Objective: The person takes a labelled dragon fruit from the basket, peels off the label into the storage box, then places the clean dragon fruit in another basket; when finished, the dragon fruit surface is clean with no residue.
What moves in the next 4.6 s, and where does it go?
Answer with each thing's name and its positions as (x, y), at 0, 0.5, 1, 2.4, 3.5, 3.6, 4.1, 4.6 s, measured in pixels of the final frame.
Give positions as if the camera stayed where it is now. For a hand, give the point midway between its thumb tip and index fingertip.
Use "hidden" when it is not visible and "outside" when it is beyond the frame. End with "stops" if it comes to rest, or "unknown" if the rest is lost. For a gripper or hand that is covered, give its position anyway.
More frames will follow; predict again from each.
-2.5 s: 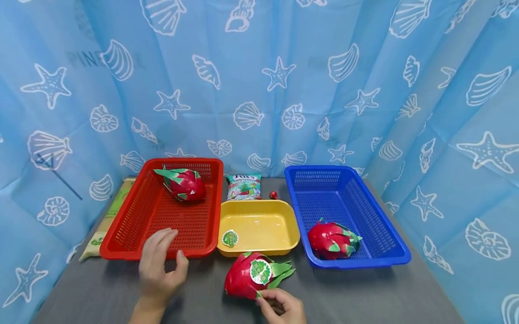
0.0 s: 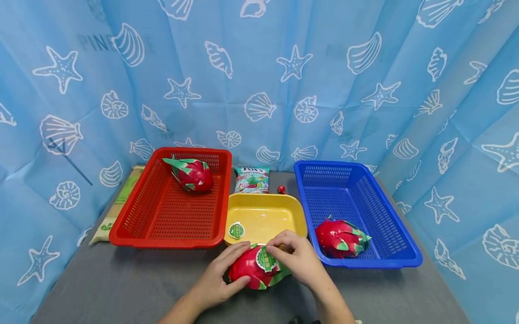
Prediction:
round green and white label: (266, 259) (258, 218) (248, 194) (249, 220) stops
right hand: (271, 247) (268, 211) (257, 189) (259, 221) (264, 197) (271, 196) (340, 193) (398, 202)

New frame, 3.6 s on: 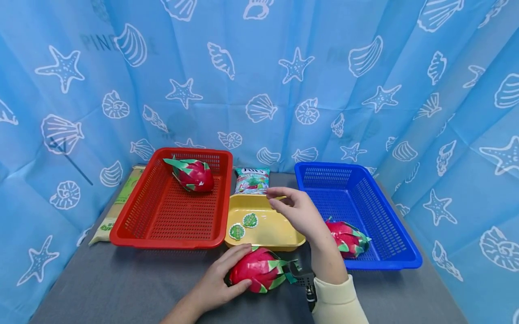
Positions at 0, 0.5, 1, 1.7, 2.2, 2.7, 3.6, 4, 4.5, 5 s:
red dragon fruit: (257, 271) (258, 272) (258, 272) (259, 272) (261, 273) (273, 266) (322, 201) (336, 193) (341, 202) (338, 205)
left hand: (258, 265) (258, 269) (258, 268) (258, 268) (257, 270) (261, 257) (315, 196) (337, 187) (348, 196) (344, 202)
right hand: (273, 197) (342, 195) (398, 204) (432, 235) (419, 238) stops

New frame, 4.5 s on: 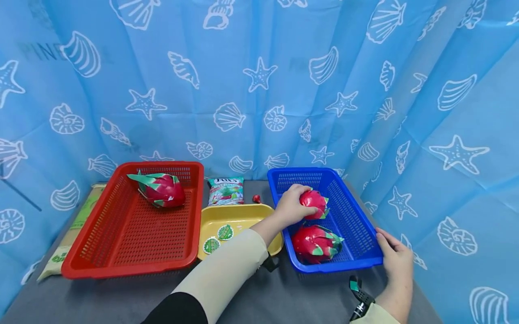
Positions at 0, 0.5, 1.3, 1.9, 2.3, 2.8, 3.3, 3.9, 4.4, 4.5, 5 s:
red dragon fruit: (313, 204) (311, 208) (310, 211) (304, 211) stops
left hand: (319, 198) (316, 204) (314, 209) (291, 216) (242, 225) (154, 225) (78, 235) (76, 252) stops
right hand: (385, 231) (385, 231) (386, 232) (386, 231) (385, 230) (384, 230) (383, 230) (381, 230) (372, 212) (365, 208) (316, 204)

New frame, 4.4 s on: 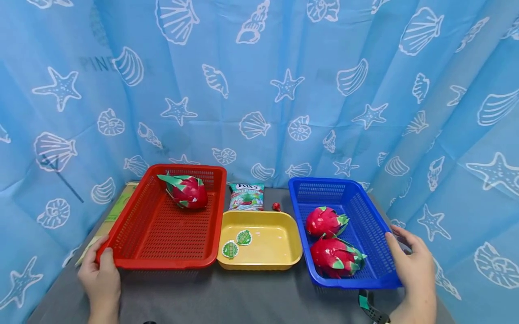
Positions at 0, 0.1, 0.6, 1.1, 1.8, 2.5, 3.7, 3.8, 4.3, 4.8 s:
red dragon fruit: (187, 191) (187, 191) (187, 191) (187, 191) (187, 191) (187, 191) (176, 202) (173, 205) (169, 211) (171, 206)
right hand: (397, 228) (390, 224) (337, 215) (289, 216) (233, 183) (203, 176) (189, 193) (186, 194) (176, 196) (180, 188)

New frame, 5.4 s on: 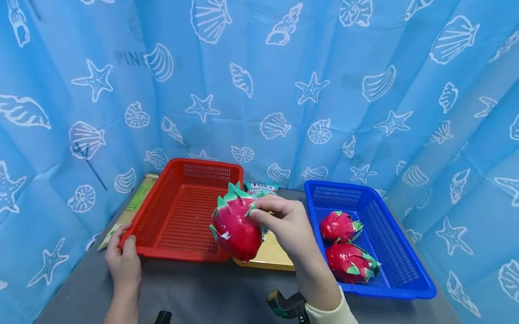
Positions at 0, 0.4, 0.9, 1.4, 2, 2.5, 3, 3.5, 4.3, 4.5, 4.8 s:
red dragon fruit: (238, 227) (281, 264) (298, 305) (296, 310) (295, 316) (284, 314) (276, 312) (274, 313) (277, 307) (275, 300) (274, 294)
round green and white label: hidden hidden hidden hidden hidden hidden hidden hidden (292, 312) (288, 302) (284, 290)
left hand: (135, 228) (136, 228) (136, 230) (135, 230) (136, 230) (134, 231) (181, 240) (278, 310) (280, 304) (276, 296) (275, 290)
right hand: (254, 210) (298, 246) (314, 295) (307, 311) (304, 319) (291, 312) (281, 302) (282, 295) (307, 278) (306, 273) (301, 273)

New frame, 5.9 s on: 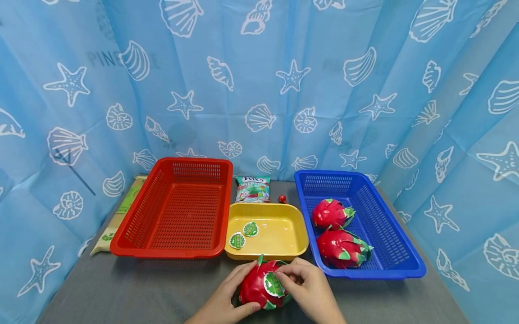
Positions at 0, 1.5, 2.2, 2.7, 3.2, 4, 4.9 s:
red dragon fruit: (263, 285) (251, 285) (250, 287) (249, 287) (250, 287) (248, 289) (249, 291)
round green and white label: (274, 284) (259, 220) (258, 245) stops
left hand: (265, 280) (244, 278) (242, 279) (242, 279) (243, 279) (241, 278) (243, 282)
right hand: (280, 274) (270, 218) (269, 244) (269, 241) (282, 227) (399, 258) (422, 267)

